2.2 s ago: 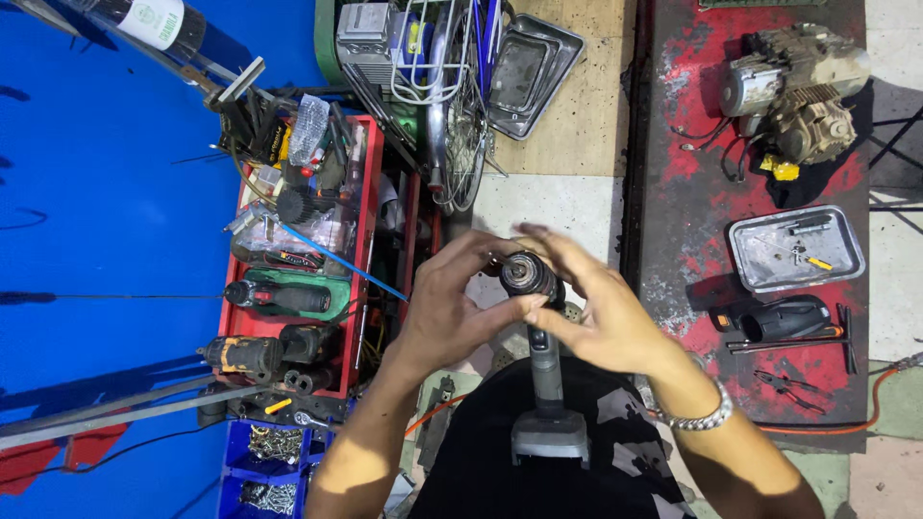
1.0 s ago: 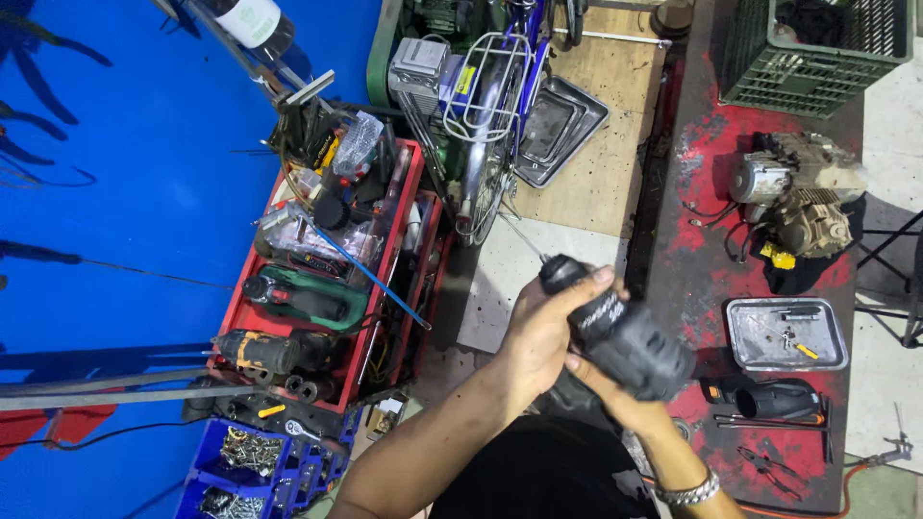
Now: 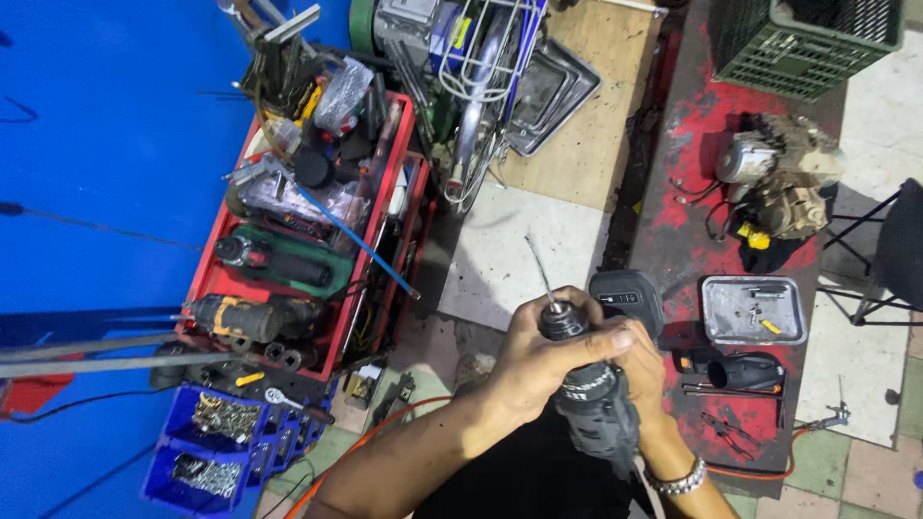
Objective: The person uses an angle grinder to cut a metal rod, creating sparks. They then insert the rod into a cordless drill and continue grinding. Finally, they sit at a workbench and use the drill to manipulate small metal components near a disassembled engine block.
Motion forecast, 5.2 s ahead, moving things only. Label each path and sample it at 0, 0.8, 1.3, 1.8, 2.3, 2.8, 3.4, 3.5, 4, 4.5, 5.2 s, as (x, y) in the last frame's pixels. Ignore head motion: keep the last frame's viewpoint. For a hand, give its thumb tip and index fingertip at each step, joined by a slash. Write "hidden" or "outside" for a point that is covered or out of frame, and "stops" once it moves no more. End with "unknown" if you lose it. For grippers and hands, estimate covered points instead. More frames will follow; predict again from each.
grey cordless drill: (594, 396) (610, 418) (648, 395) (664, 447) outside outside outside outside (566, 484) stops
bunch of thin metal rods: (539, 268) (533, 288) (591, 280) (696, 419) outside outside outside outside (589, 518) outside outside
left hand: (620, 339)/(601, 327) (601, 376)/(584, 352) (593, 261)/(598, 267) (653, 378)/(656, 352) outside outside outside outside (566, 516)/(574, 498) outside outside/(586, 517)
right hand: (580, 360)/(593, 344) (596, 414)/(595, 384) (606, 395)/(620, 359) (616, 426)/(644, 401) outside outside outside outside outside outside outside

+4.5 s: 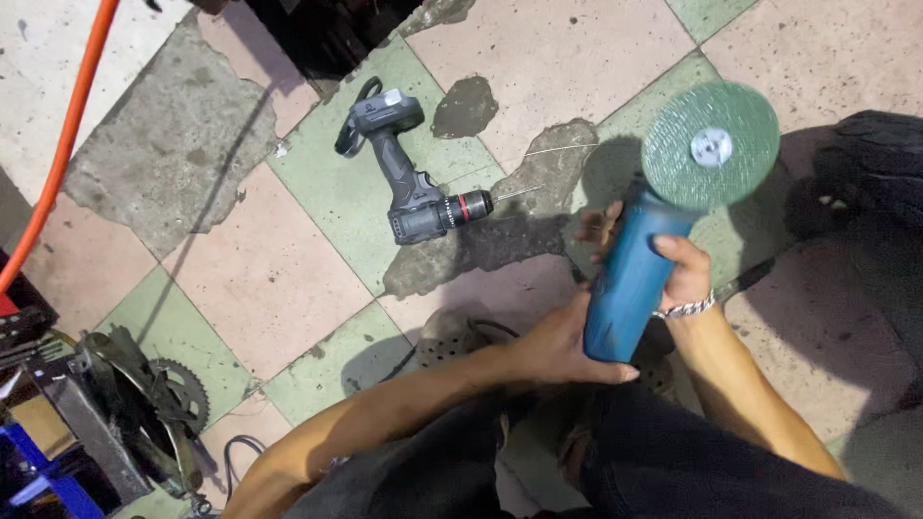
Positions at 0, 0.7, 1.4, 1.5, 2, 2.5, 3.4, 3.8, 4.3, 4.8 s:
blue angle grinder with green disc: (656, 238) (632, 262) (586, 250) (586, 250) (586, 250) (583, 255) (583, 251) (588, 253) (585, 255) (579, 261)
left hand: (624, 381)/(610, 280) (511, 211)/(513, 192) (517, 196)/(518, 198) (516, 197)/(516, 198) (509, 198)/(512, 200) (521, 200)/(517, 198) (511, 209)/(508, 208) (510, 215)/(519, 197) (513, 206)/(512, 202) (513, 201)/(514, 199)
right hand: (652, 243)/(616, 213) (613, 263)/(614, 251) (568, 268)/(576, 254) (568, 269)/(577, 255) (571, 268)/(582, 256) (569, 275)/(576, 260) (565, 269)/(575, 255) (575, 272)/(582, 262) (568, 275)/(577, 262) (562, 280)/(572, 269)

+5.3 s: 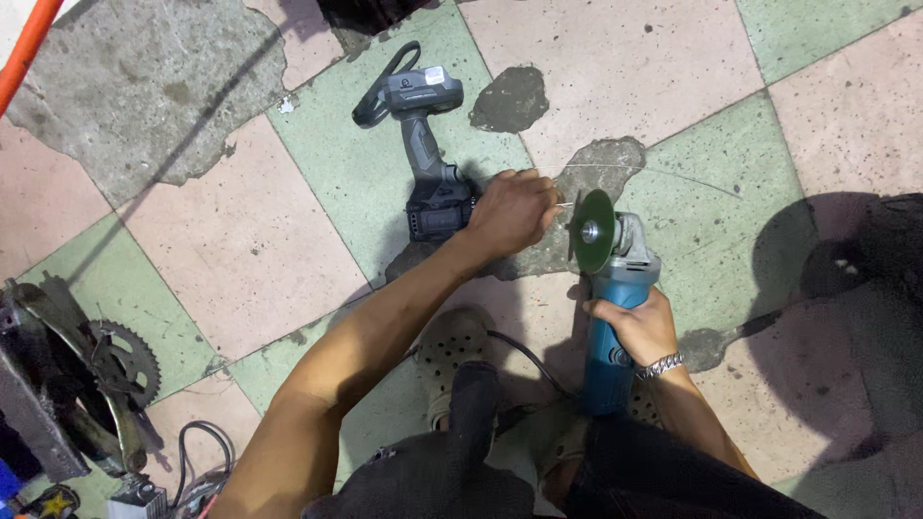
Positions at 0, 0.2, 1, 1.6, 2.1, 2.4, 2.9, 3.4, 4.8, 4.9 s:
grey cordless drill: (434, 189) (434, 189) (435, 189) (437, 191) (437, 191) (434, 192) (442, 201) (865, 450) hidden hidden
blue angle grinder with green disc: (617, 293) (623, 293) (620, 295) (650, 291) (663, 291) (645, 299) (625, 319) (635, 319) stops
bunch of thin metal rods: (561, 205) (556, 205) (557, 201) (544, 209) (544, 209) (538, 211) (543, 216) (797, 12) hidden hidden
left hand: (555, 213)/(550, 207) (554, 215)/(551, 207) (559, 210)/(556, 202) (585, 416)/(619, 378) (598, 402)/(626, 363) (495, 242)/(493, 194) (501, 255)/(496, 202) unknown
right hand: (590, 306)/(599, 294) (598, 304)/(607, 294) (595, 307)/(596, 291) (635, 292)/(629, 284) (662, 289)/(630, 273) (649, 297)/(620, 314) (604, 326)/(613, 337) outside unknown

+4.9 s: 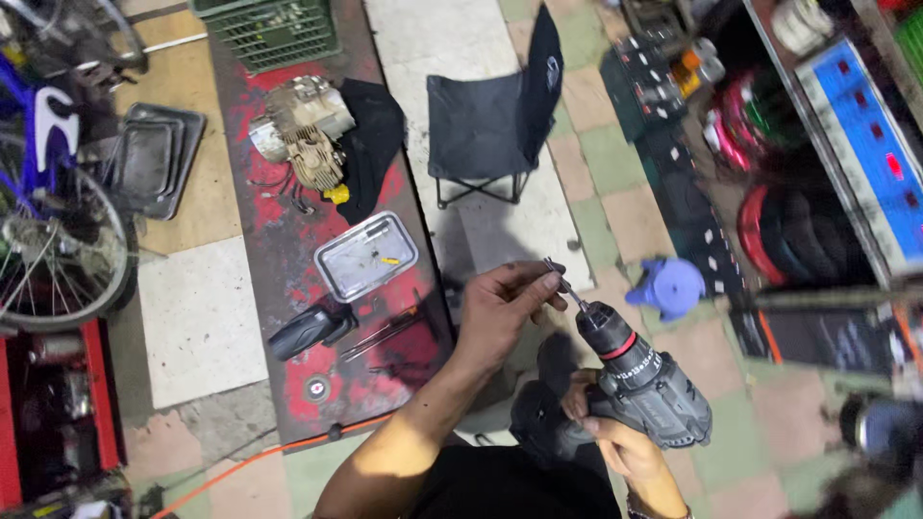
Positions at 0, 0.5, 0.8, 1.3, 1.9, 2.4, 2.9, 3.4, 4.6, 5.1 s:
grey cordless drill: (642, 392) (686, 244) (710, 217) (529, 96) (371, 42) (355, 227) (367, 234) (358, 228) (358, 228) (366, 228)
black cordless blower: (307, 332) (307, 332) (307, 332) (307, 332) (307, 332) (307, 332) (310, 333) (335, 263) (293, 282) (312, 325)
black and orange battery pack: (340, 317) (340, 317) (340, 317) (340, 317) (340, 317) (340, 317) (342, 317) hidden (438, 352) (421, 297)
bunch of thin metal rods: (565, 284) (613, 156) (600, 143) (440, 65) (293, 74) (307, 177) (315, 233) (280, 237) hidden hidden
left hand: (552, 284)/(558, 271) (700, 147)/(689, 157) (725, 113)/(706, 124) (474, 50)/(482, 49) (397, 194)/(401, 188) (299, 288)/(299, 329) (303, 305)/(309, 348) (304, 277)/(313, 299) (375, 367)/(376, 369) (354, 317)/(356, 309)
right hand: (585, 428)/(578, 403) (685, 225)/(688, 197) (670, 232)/(662, 213) (527, 122)/(521, 110) (361, 54)/(350, 63) (367, 209)/(340, 202) (372, 229)/(347, 226) (328, 275)/(324, 275) (316, 291)/(313, 286) (342, 258)/(321, 254)

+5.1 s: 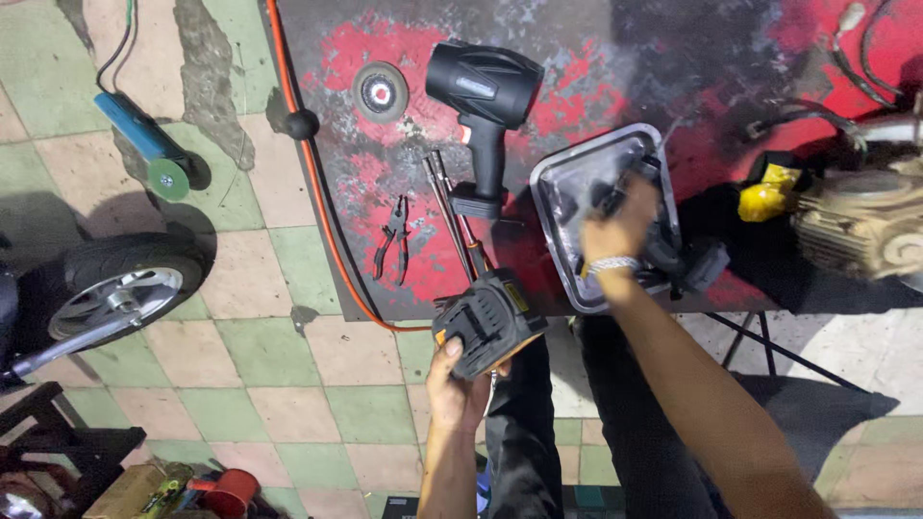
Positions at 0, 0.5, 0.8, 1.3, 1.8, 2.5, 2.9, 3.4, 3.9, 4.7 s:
grey cordless drill: (642, 223) (619, 214) (697, 234) outside outside outside (910, 476) (827, 328) (851, 316) (844, 322)
black and orange battery pack: (487, 326) (521, 322) (533, 359) (636, 431) outside hidden hidden hidden hidden hidden
bunch of thin metal rods: hidden (671, 140) (749, 192) hidden hidden hidden outside (878, 318) (869, 337) (882, 341)
left hand: (451, 344)/(474, 312) (534, 350)/(550, 333) (577, 424)/(582, 395) outside outside unknown
right hand: (598, 207)/(624, 173) (636, 252)/(666, 207) (704, 306)/(703, 289) outside unknown

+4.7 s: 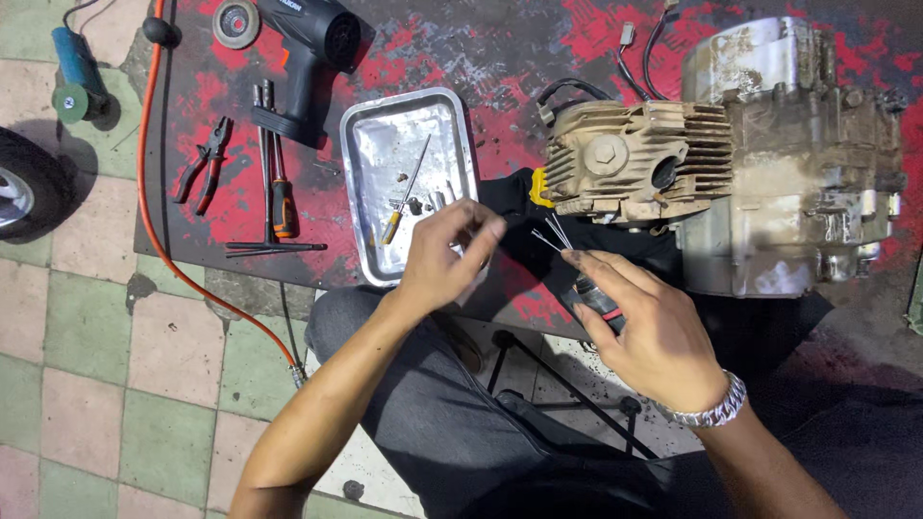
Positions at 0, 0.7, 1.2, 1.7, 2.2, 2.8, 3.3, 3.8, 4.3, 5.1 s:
grey cordless drill: (609, 314) (599, 304) stops
left hand: (497, 228)/(491, 226) (522, 256)/(522, 271) (520, 249)/(524, 233) (518, 253)/(526, 246) (518, 250)/(517, 227) (512, 252)/(514, 244) (511, 217)/(503, 249) (518, 244)/(519, 259) (530, 248)/(527, 228) (540, 246)/(543, 247)

